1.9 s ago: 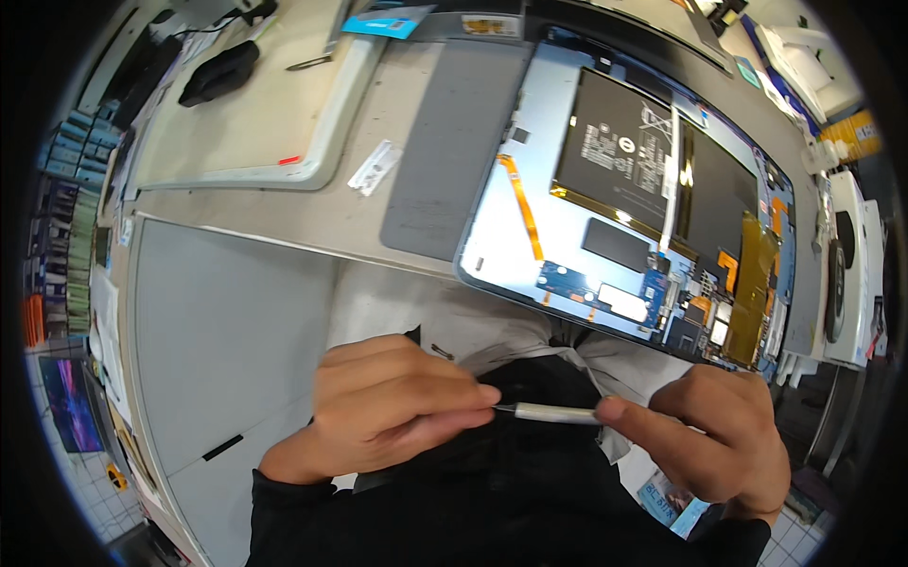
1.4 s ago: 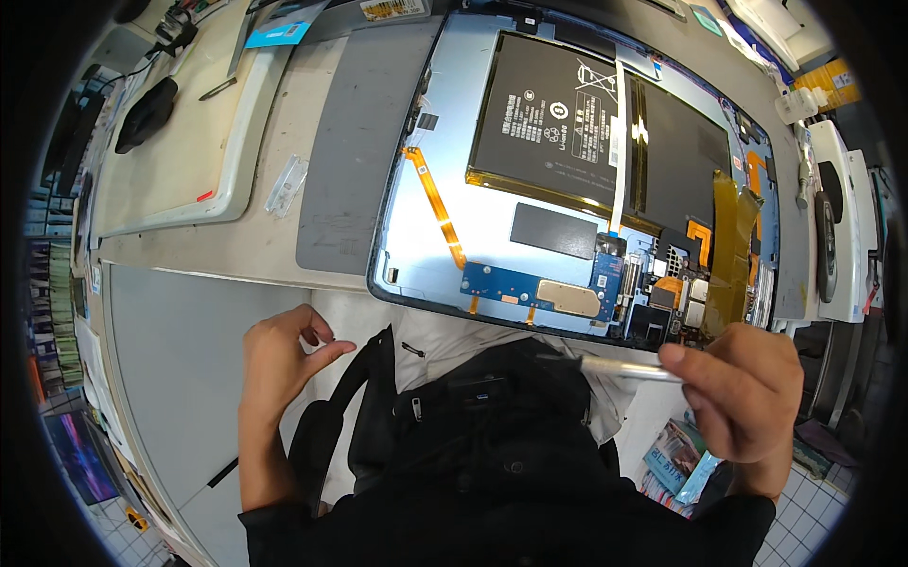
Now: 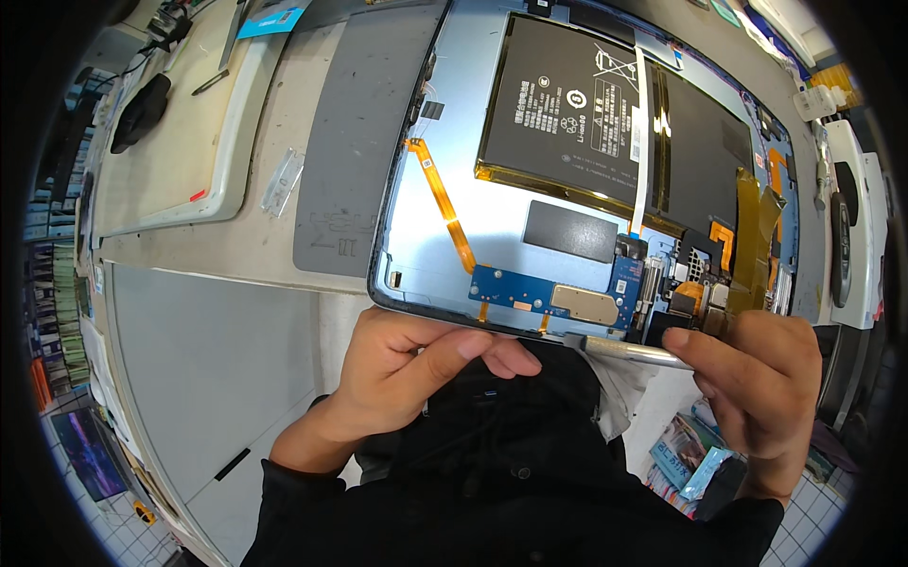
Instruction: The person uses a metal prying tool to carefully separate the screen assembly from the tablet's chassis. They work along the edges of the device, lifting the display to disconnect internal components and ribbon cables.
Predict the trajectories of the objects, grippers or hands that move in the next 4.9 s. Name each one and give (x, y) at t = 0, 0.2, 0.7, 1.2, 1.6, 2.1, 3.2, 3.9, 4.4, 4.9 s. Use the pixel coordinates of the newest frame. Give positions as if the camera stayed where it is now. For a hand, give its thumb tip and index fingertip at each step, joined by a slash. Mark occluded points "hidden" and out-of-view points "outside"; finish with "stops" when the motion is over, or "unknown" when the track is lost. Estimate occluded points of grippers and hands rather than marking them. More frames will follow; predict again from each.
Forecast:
silver metal blade tool: (645, 354) (654, 356) (646, 352) (633, 345) (611, 340) (591, 336) (538, 326) (519, 329) (519, 322) (521, 333)
left hand: (482, 333)/(515, 353) (481, 331)/(516, 355) (481, 332)/(516, 354) (484, 332)/(519, 344) (495, 337)/(529, 344) (500, 337)/(535, 339) (506, 341)/(542, 335) (506, 340)/(539, 345) (503, 338)/(535, 343) (388, 325)/(365, 273)
right hand: (699, 373)/(671, 335) (704, 375)/(681, 336) (701, 375)/(679, 332) (689, 364)/(660, 325) (677, 361)/(640, 318) (660, 359)/(620, 315) (614, 356)/(561, 301) (601, 364)/(537, 306) (599, 360)/(545, 302) (595, 360)/(556, 312)

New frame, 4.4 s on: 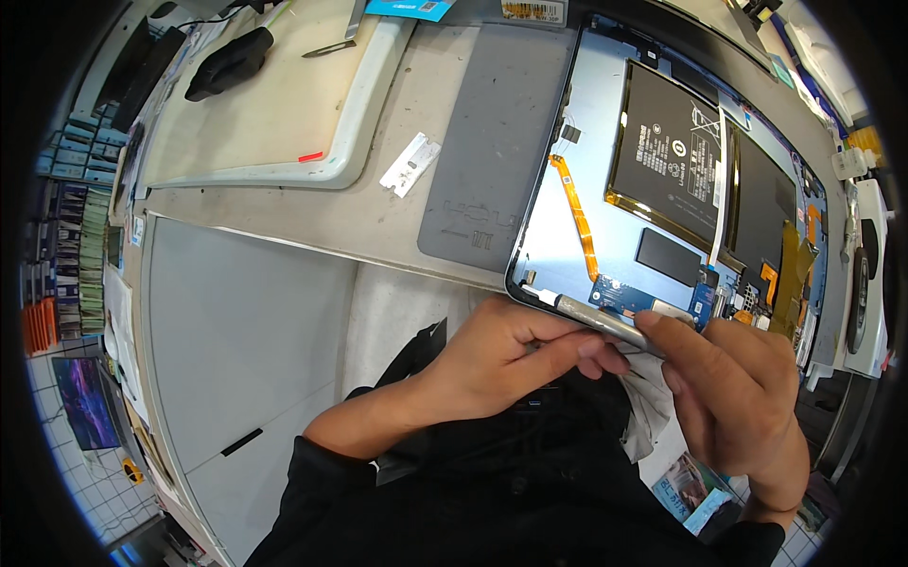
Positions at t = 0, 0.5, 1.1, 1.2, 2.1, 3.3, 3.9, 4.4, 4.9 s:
silver metal blade tool: (619, 327) (620, 337) (654, 339) (650, 340) (616, 332) (806, 359) (866, 285) (784, 442) (754, 462)
open blue tablet chassis: (728, 203) (729, 204) (729, 204) (729, 204) (726, 198) (761, 246) (744, 259) (784, 242) (798, 259)
left hand: (593, 343)/(616, 351) (506, 318)/(505, 265) (448, 363)/(428, 358) (435, 391)/(412, 384) (495, 315)/(515, 309) (448, 351)/(453, 261) (596, 410)/(611, 391) (698, 415)/(705, 399) (702, 407)/(716, 399)
right hand: (673, 367)/(650, 311) (670, 367)/(658, 320) (708, 364)/(695, 326) (703, 368)/(686, 328) (674, 364)/(649, 319) (763, 392)/(792, 373) (848, 329)/(854, 288) (781, 461)/(795, 438) (756, 484)/(770, 461)

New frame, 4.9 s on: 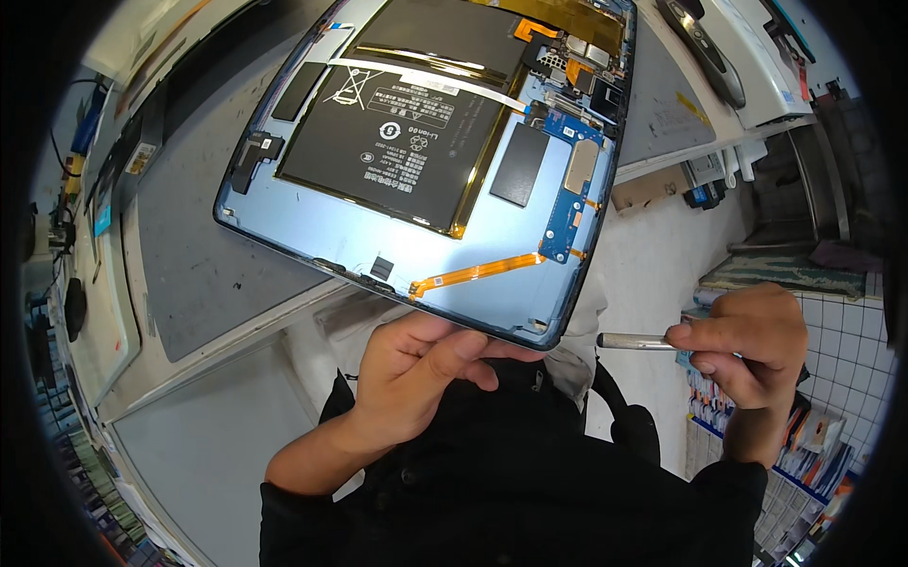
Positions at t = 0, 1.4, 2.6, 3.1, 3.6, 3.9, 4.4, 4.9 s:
silver metal blade tool: (648, 342) (640, 325) (586, 336) (570, 325) (554, 322) (545, 317) (534, 310) (516, 304)
left hand: (468, 336)/(511, 306) (470, 323)/(514, 304) (486, 322)/(533, 315) (486, 322)/(536, 317) (497, 325)/(545, 319) stops
right hand: (679, 365)/(673, 329) (692, 327)/(665, 312) (633, 365)/(596, 326) (622, 360)/(579, 316) (599, 357)/(558, 310) (585, 358)/(548, 306) (577, 353)/(536, 297) (562, 350)/(518, 293)

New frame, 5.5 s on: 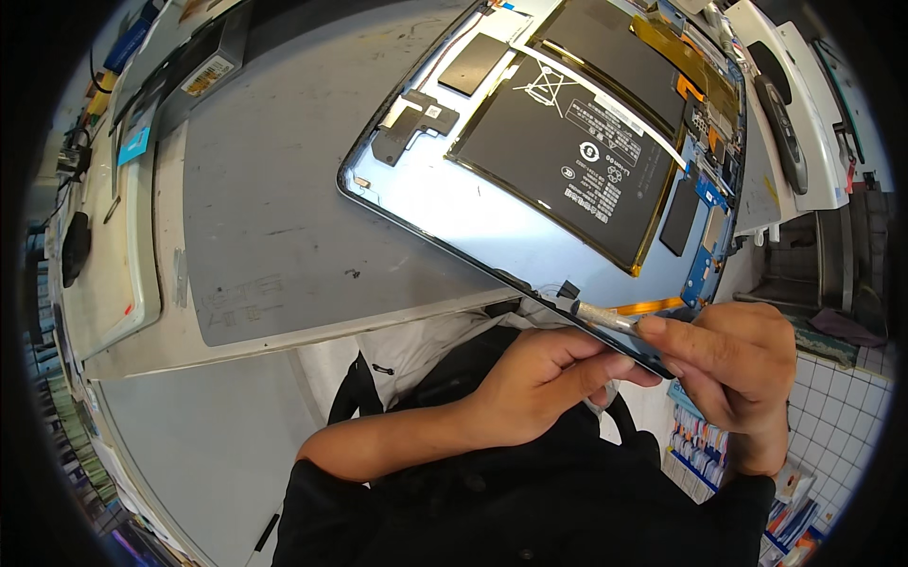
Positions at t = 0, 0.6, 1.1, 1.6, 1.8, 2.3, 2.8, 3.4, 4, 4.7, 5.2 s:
silver metal blade tool: (624, 323) (631, 319) (643, 416) (673, 368) (673, 366) (679, 376) (664, 371) (647, 356) (650, 356) (689, 375) (662, 354)
left hand: (620, 362)/(647, 358) (590, 457)/(616, 423) (528, 424)/(542, 402) (377, 392)/(363, 390) (422, 372)/(434, 352) (540, 345)/(566, 331) (541, 336)/(564, 345) (549, 337)/(571, 342) (554, 336)/(580, 340) (547, 332)/(567, 348) (551, 335)/(572, 343)
right hand: (658, 365)/(646, 317) (662, 353)/(654, 313) (667, 426)/(645, 428) (700, 390)/(696, 364) (689, 395)/(698, 358) (700, 396)/(697, 376) (679, 398)/(684, 369) (669, 381)/(669, 351) (675, 384)/(668, 358) (697, 404)/(698, 388) (676, 385)/(675, 368)

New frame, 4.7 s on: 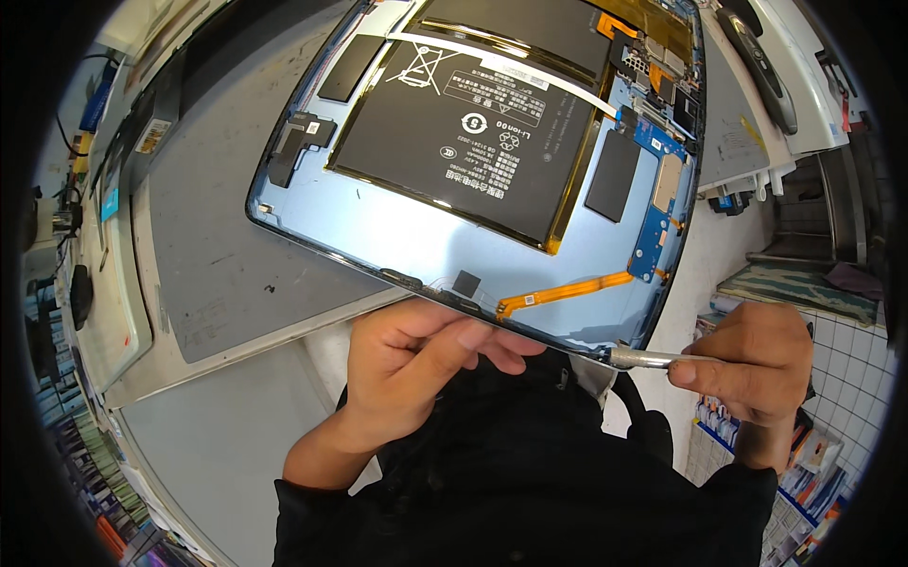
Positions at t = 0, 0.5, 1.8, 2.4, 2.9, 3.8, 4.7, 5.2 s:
silver metal blade tool: (660, 360) (620, 339) (554, 306) (548, 306) (612, 344) (583, 325) (542, 302) (527, 292)
open blue tablet chassis: (545, 74) (545, 74) (558, 73) (558, 72) (552, 72) (554, 75) (560, 76) (564, 76)
left hand: (473, 324)/(507, 338) (481, 326)/(515, 332) (493, 330)/(538, 313) (495, 324)/(538, 312) (491, 325)/(527, 321) (493, 330)/(530, 317) (499, 334)/(541, 315) (505, 332)/(544, 316)
right hand: (674, 393)/(670, 376) (643, 372)/(632, 356) (615, 343)/(560, 305) (601, 342)/(562, 307) (644, 383)/(626, 341) (628, 365)/(600, 322) (596, 343)/(557, 297) (582, 331)/(535, 285)

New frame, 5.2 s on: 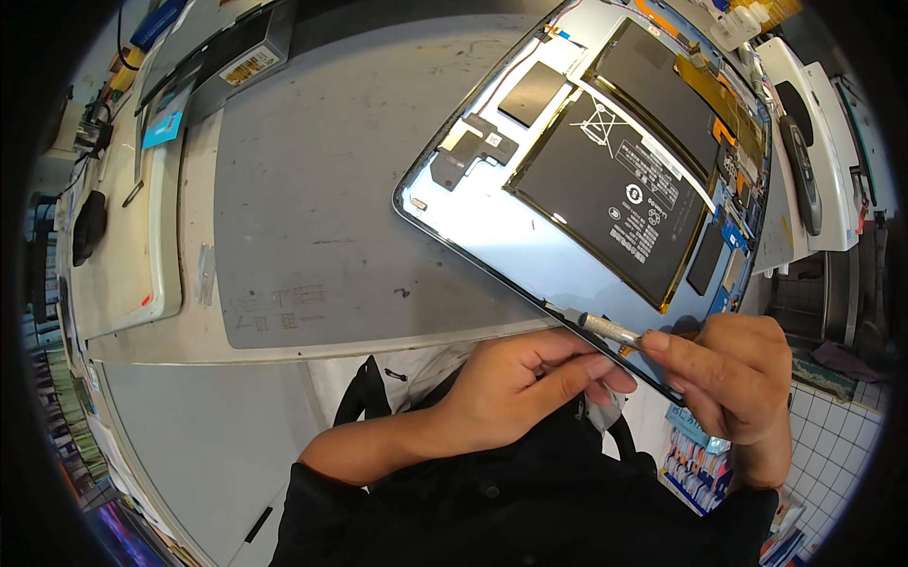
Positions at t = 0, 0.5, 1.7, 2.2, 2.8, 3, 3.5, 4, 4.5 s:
silver metal blade tool: (630, 337) (612, 320) (558, 272) (524, 247) (510, 233) (513, 235) (537, 285) (551, 447) (667, 404)
open blue tablet chassis: (677, 160) (675, 156) (669, 146) stops
left hand: (598, 367)/(623, 357) (600, 367)/(625, 355) (607, 371)/(631, 359) (610, 371)/(632, 369) (607, 372)/(626, 376) (607, 372)/(626, 371) (486, 465)/(498, 413) (404, 426)/(387, 403) (183, 327)/(175, 328)
right hand: (660, 373)/(649, 334) (653, 361)/(634, 320) (617, 325)/(580, 268) (598, 302)/(545, 240) (595, 288)/(533, 224) (601, 287)/(535, 223) (609, 331)/(555, 281) (598, 429)/(550, 460) (648, 415)/(639, 420)

